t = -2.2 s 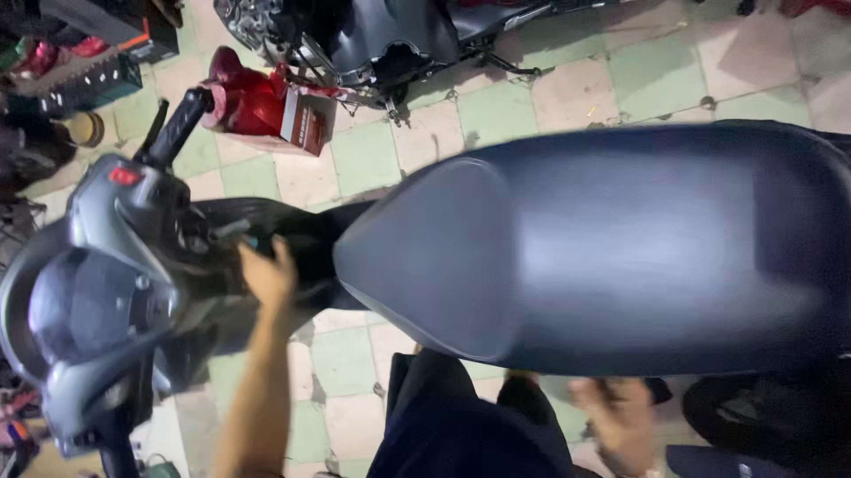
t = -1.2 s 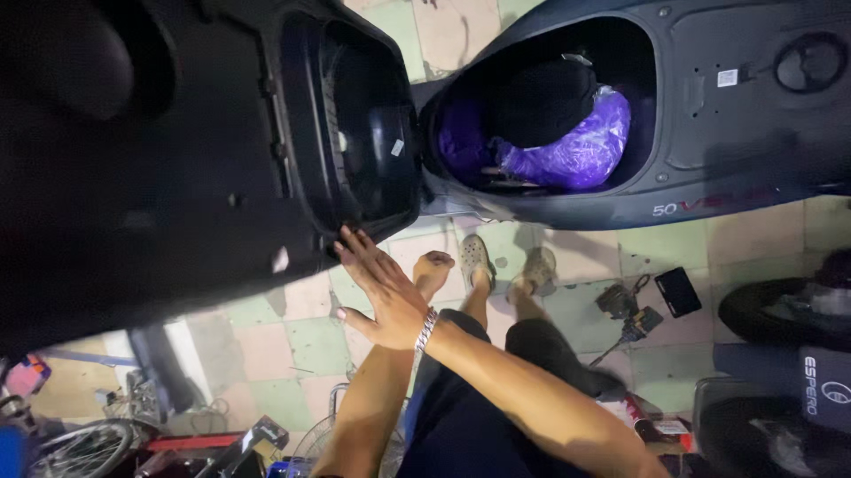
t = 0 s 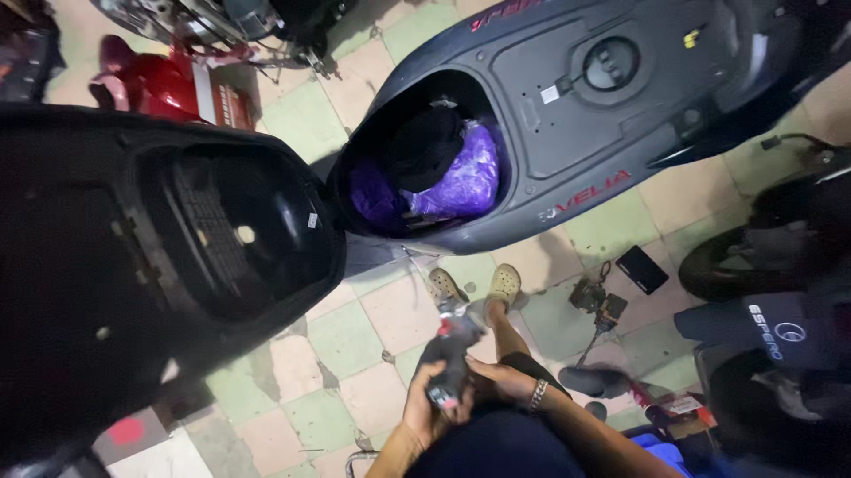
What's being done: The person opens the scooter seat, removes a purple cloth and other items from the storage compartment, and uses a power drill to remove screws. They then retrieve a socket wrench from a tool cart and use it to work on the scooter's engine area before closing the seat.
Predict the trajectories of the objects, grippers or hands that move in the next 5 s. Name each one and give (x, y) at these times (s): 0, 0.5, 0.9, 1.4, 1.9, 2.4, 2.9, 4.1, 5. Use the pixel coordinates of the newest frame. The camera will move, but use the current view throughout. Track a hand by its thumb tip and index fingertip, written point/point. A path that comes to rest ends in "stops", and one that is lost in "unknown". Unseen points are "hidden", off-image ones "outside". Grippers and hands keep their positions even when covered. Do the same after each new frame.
grey and red power drill: (449, 356) (612, 313) (551, 294) (516, 278) (520, 251) (527, 230) (519, 236) (800, 159) outside
left hand: (436, 364)/(462, 375) (507, 331)/(514, 317) (531, 218)/(534, 220) (524, 214)/(530, 217) (524, 199)/(528, 211) (526, 190)/(541, 176) (528, 190)/(538, 178) (641, 116)/(630, 122) (637, 126)/(625, 129)
right hand: (471, 358)/(460, 376) (568, 341)/(570, 305) (541, 329)/(582, 273) (493, 304)/(546, 266) (503, 284)/(573, 234) (527, 252)/(555, 213) (522, 256)/(555, 210) (756, 161)/(775, 160) (842, 130)/outside

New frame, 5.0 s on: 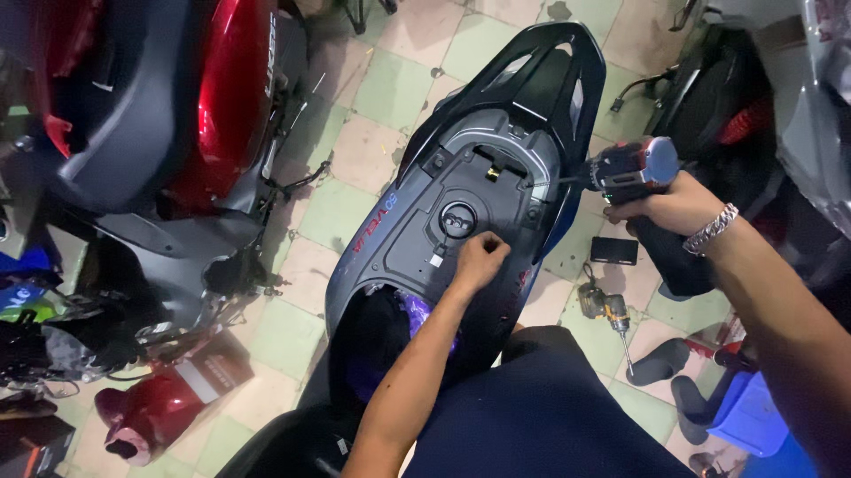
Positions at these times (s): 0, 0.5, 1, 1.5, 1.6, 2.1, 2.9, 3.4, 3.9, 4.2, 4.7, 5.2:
grey and red power drill: (636, 173) (651, 171) (640, 169) (554, 169) (557, 164) (585, 163) (550, 142) (547, 140) (547, 126) (484, 122) (479, 117) (532, 97)
left hand: (505, 246)/(501, 247) (508, 247)/(502, 248) (507, 247)/(501, 248) (508, 246)/(503, 246) (510, 244)/(504, 240) (530, 188)/(528, 180) (479, 172)/(488, 175) (481, 167)/(479, 174) (482, 167)/(480, 174) (481, 168)/(475, 171) (472, 158)/(460, 148) (472, 155)/(459, 157)
right hand: (615, 214)/(608, 176) (626, 209)/(628, 151) (618, 213)/(615, 156) (586, 190)/(575, 165) (585, 190)/(582, 166) (602, 196)/(591, 149) (578, 152)/(536, 112) (573, 154)/(535, 114) (561, 152)/(547, 119) (520, 110)/(490, 97) (516, 109)/(505, 91) (553, 128)/(555, 111)

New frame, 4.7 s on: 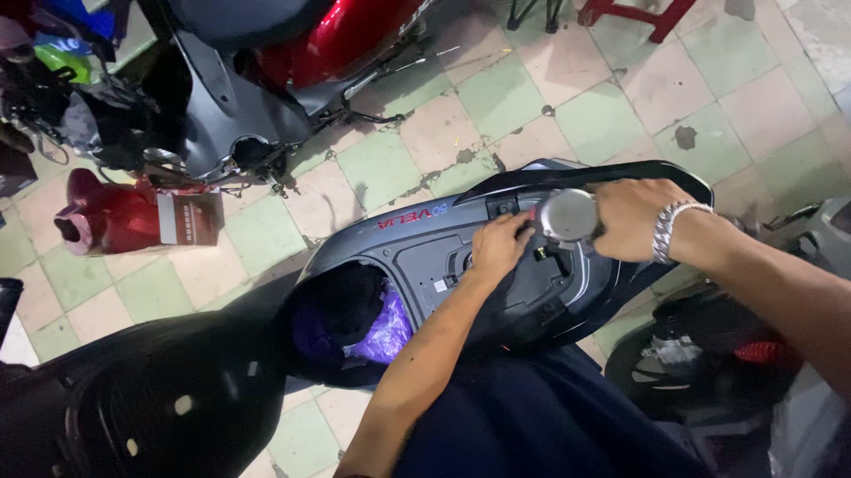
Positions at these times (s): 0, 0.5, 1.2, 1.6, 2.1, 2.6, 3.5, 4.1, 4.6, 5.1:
grey and red power drill: (569, 216) (626, 235) (418, 325) (395, 330) (381, 319) (345, 273) (453, 294) (342, 412) (290, 425) (290, 421)
left hand: (531, 230)/(528, 214) (533, 228)/(522, 220) (385, 267)/(395, 263) (384, 266)/(394, 263) (385, 264)/(394, 261) (381, 272)/(375, 265) (365, 265)/(368, 268) (330, 381)/(340, 398) (309, 410)/(308, 389) (264, 451)/(269, 440)
right hand: (606, 237)/(607, 212) (623, 275)/(635, 260) (445, 328)/(423, 288) (421, 343)/(403, 298) (401, 333)/(397, 290) (364, 289)/(379, 270) (444, 337)/(457, 312) (365, 426)/(349, 383) (309, 423)/(291, 396) (308, 421)/(291, 394)

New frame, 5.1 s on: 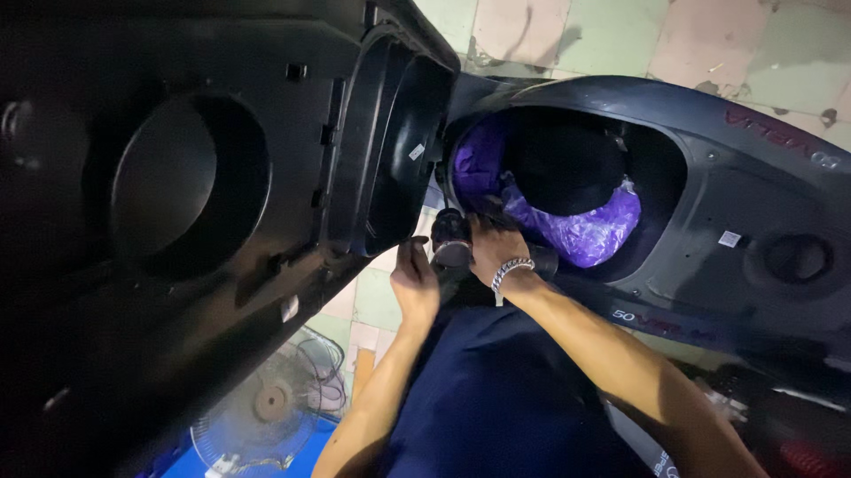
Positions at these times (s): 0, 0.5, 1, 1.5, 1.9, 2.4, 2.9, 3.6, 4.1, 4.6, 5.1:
grey and red power drill: (455, 242) (451, 238) (441, 226) (466, 241) (506, 249) (556, 232) (611, 217) (595, 220) (534, 301) (473, 260) (476, 249)
left hand: (414, 250)/(418, 241) (425, 168)/(426, 158) (424, 155)/(429, 152) (429, 175)/(428, 175) (438, 171)/(439, 179) (447, 180)/(442, 170) (439, 177)/(439, 172) (457, 231)/(462, 223) (456, 297)/(462, 292) (401, 202)/(397, 199) (386, 166)/(369, 161)
right hand: (475, 256)/(473, 217) (441, 237)/(460, 212) (452, 238)/(462, 209) (482, 260)/(490, 218) (523, 276)/(534, 226) (562, 257)/(571, 216) (604, 245)/(613, 213) (579, 256)/(584, 236) (531, 332)/(528, 317) (467, 283)/(470, 272) (468, 270)/(468, 259)

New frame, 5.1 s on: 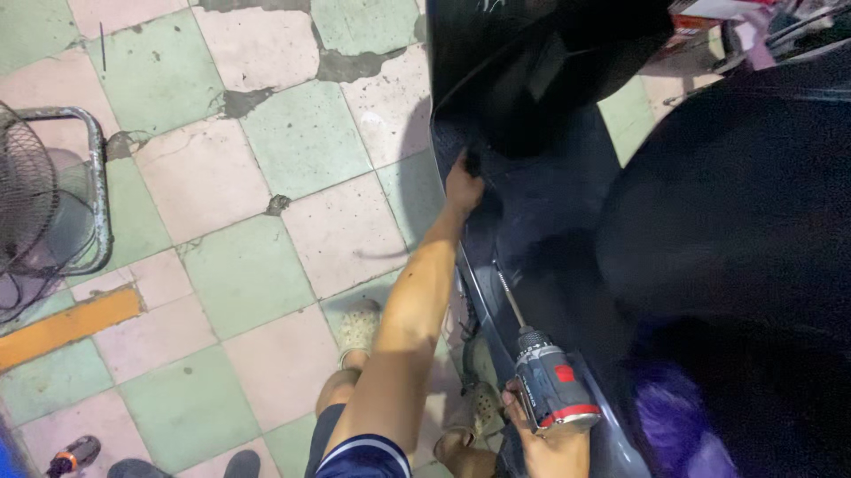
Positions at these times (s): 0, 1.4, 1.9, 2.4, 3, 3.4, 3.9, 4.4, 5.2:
grey and red power drill: (553, 389) outside outside outside outside outside outside outside outside
left hand: (477, 173)/(467, 148) (670, 438)/(662, 388) (662, 434)/(655, 383) (659, 428)/(655, 381) (681, 330)/(665, 298) (670, 245)/(672, 225) (688, 253)/(700, 221) (665, 237)/(637, 218) (678, 240)/(633, 214)
right hand: (507, 399)/(519, 385) (837, 403)/(838, 382) (802, 397)/(814, 372) (848, 371)/(840, 356) outside outside outside outside outside

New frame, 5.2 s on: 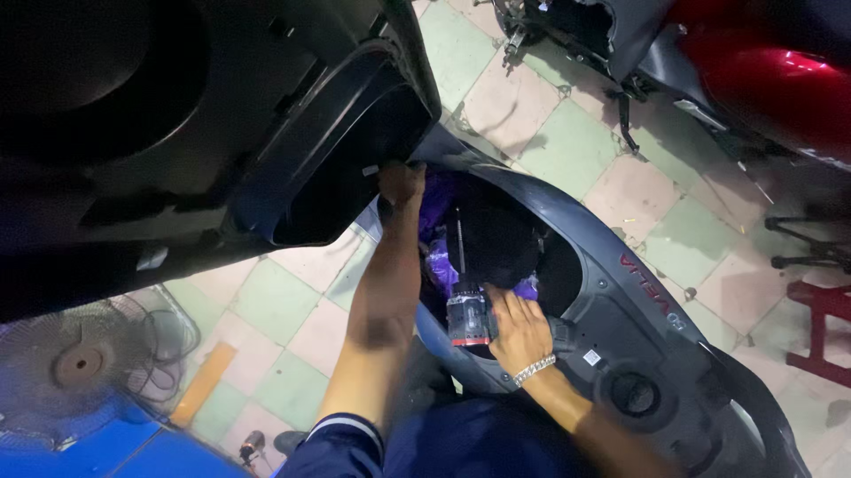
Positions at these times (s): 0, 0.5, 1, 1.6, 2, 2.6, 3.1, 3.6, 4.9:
grey and red power drill: (472, 313) (462, 309) (450, 340) (406, 373) (431, 396) (503, 425) (471, 409) (482, 436) (519, 256)
purple plastic bundle with black cloth: (489, 259) (489, 259) (489, 259) (489, 259) (489, 259) (479, 261) (465, 307) (473, 314) outside
left hand: (424, 163)/(392, 163) (420, 156)/(407, 166) (393, 237)/(396, 237) (353, 257)/(364, 255) (415, 255)/(418, 249) (463, 273)/(460, 246) (402, 321)/(421, 290) (404, 337)/(415, 310) outside
right hand: (498, 329)/(490, 285) (486, 328)/(482, 279) (476, 362)/(469, 315) (409, 394)/(432, 360) (434, 416)/(460, 383) (501, 451)/(538, 423) (458, 437)/(499, 415) (479, 463)/(521, 443) (509, 249)/(553, 253)

